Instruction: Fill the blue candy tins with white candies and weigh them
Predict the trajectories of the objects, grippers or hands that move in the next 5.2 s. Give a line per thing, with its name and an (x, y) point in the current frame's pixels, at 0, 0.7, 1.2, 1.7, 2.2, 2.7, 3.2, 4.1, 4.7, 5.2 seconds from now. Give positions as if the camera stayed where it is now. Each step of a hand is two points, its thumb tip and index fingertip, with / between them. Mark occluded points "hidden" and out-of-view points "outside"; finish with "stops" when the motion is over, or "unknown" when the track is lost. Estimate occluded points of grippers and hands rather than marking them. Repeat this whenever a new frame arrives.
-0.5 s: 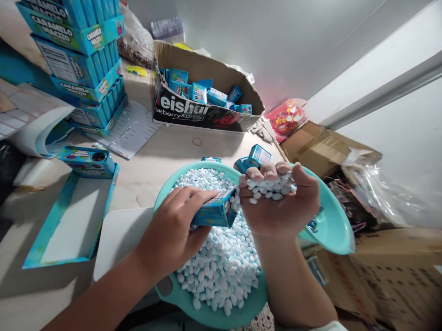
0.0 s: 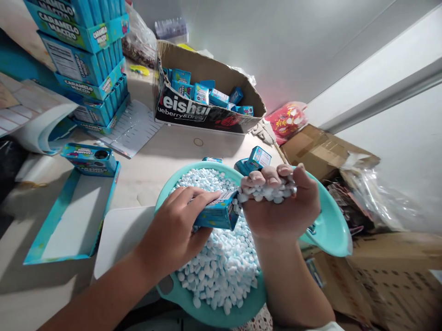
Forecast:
blue candy tin: (218, 212) (218, 212) (218, 212) (213, 202) (205, 195) (204, 194) (201, 187) (137, 197) (205, 200) (205, 198)
left hand: (207, 216)/(223, 195) (206, 217)/(223, 195) (206, 218)/(222, 195) (204, 208)/(215, 187) (207, 201)/(204, 185) (205, 200)/(202, 187) (203, 197)/(197, 187) (146, 216)/(135, 194) (207, 210)/(206, 192) (205, 207)/(205, 188)
right hand: (304, 167)/(286, 175) (303, 170)/(287, 181) (298, 167)/(278, 174) (235, 168)/(231, 163) (230, 173)/(225, 185) (225, 179)/(222, 173) (257, 176)/(226, 168) (189, 201)/(187, 180) (203, 194)/(214, 191) (232, 172)/(226, 162)

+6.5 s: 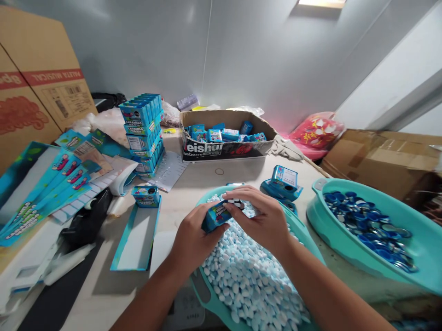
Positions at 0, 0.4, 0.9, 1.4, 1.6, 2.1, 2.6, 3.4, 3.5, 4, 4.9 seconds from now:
few white candies: hidden hidden hidden hidden hidden hidden hidden (250, 185) (248, 186) (230, 192) (232, 199)
right hand: (227, 202)/(223, 199) (227, 204)/(222, 200) (230, 207)/(222, 202) (232, 206)/(226, 198) (241, 198)/(233, 192) (234, 189)/(231, 174) (228, 224)/(228, 209) (242, 187)/(238, 178) (240, 189)/(239, 180) (227, 197)/(225, 192) (230, 201)/(226, 196)

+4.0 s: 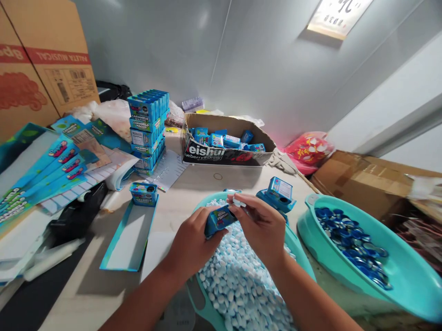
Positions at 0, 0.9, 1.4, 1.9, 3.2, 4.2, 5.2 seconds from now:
blue candy tin: (220, 220) (221, 220) (222, 220) (216, 213) (162, 250) stops
few white candies: (235, 199) (237, 206) (237, 215) hidden hidden hidden hidden
left hand: (221, 227)/(223, 210) (222, 228)/(222, 210) (221, 227)/(221, 209) (219, 223)/(215, 212) (138, 265)/(162, 218) (147, 230)/(146, 223) (143, 218)/(140, 208)
right hand: (231, 204)/(230, 198) (235, 208)/(231, 202) (238, 207)/(231, 203) (242, 185)/(227, 188) (222, 216)/(222, 213) (292, 181)/(289, 184) (288, 180)/(283, 180)

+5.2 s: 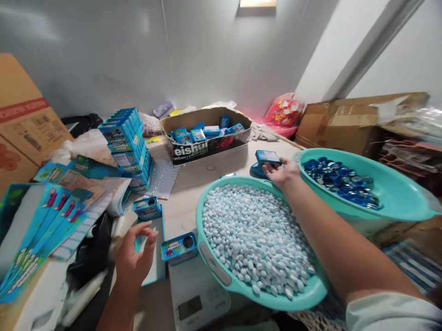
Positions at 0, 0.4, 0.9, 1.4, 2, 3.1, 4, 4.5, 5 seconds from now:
blue candy tin: (268, 160) (258, 151) (219, 208) (112, 211) (108, 215) (109, 217) (122, 219) (126, 217) (128, 218)
left hand: (153, 233)/(148, 225) (164, 254)/(152, 239) (226, 223)/(202, 198) (132, 223)/(106, 229) (121, 230)/(104, 228) (126, 235)/(107, 231) (133, 231)/(116, 231) (136, 230)/(119, 231) (138, 229)/(124, 229)
right hand: (269, 150)/(266, 151) (273, 141)/(268, 140) (231, 178)/(220, 167) (225, 208)/(222, 208) (224, 210)/(224, 209) (216, 202)/(214, 204) (186, 244)/(184, 247) (194, 234)/(185, 244) (194, 234)/(179, 244)

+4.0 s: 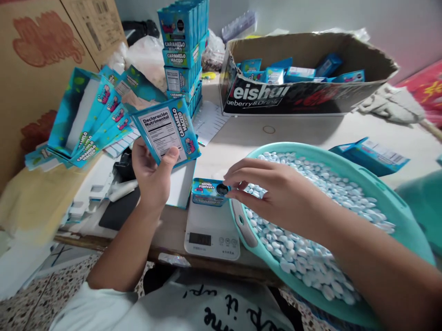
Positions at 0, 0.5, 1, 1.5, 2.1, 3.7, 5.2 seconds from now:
blue candy tin: (166, 134) (170, 134) (173, 136) (178, 139) stops
left hand: (176, 148)/(158, 144) (180, 149)/(161, 145) (182, 149)/(166, 145) (187, 150)/(169, 144) (188, 151)/(170, 145) (186, 154)/(169, 146) (185, 154)/(169, 146)
right hand: (229, 188)/(225, 190) (244, 183)/(229, 187) (245, 183)/(223, 184) (235, 185)/(216, 183) (250, 180)/(244, 179) (259, 174)/(252, 183) (250, 174)/(231, 168)

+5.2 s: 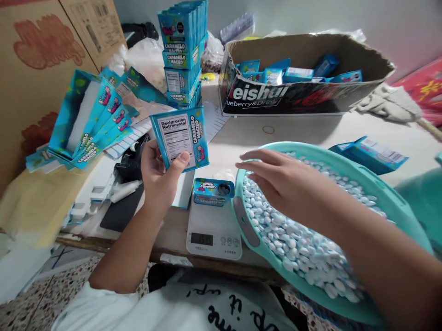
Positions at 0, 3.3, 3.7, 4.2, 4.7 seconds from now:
blue candy tin: (180, 140) (181, 139) (179, 138) (179, 139) (171, 132)

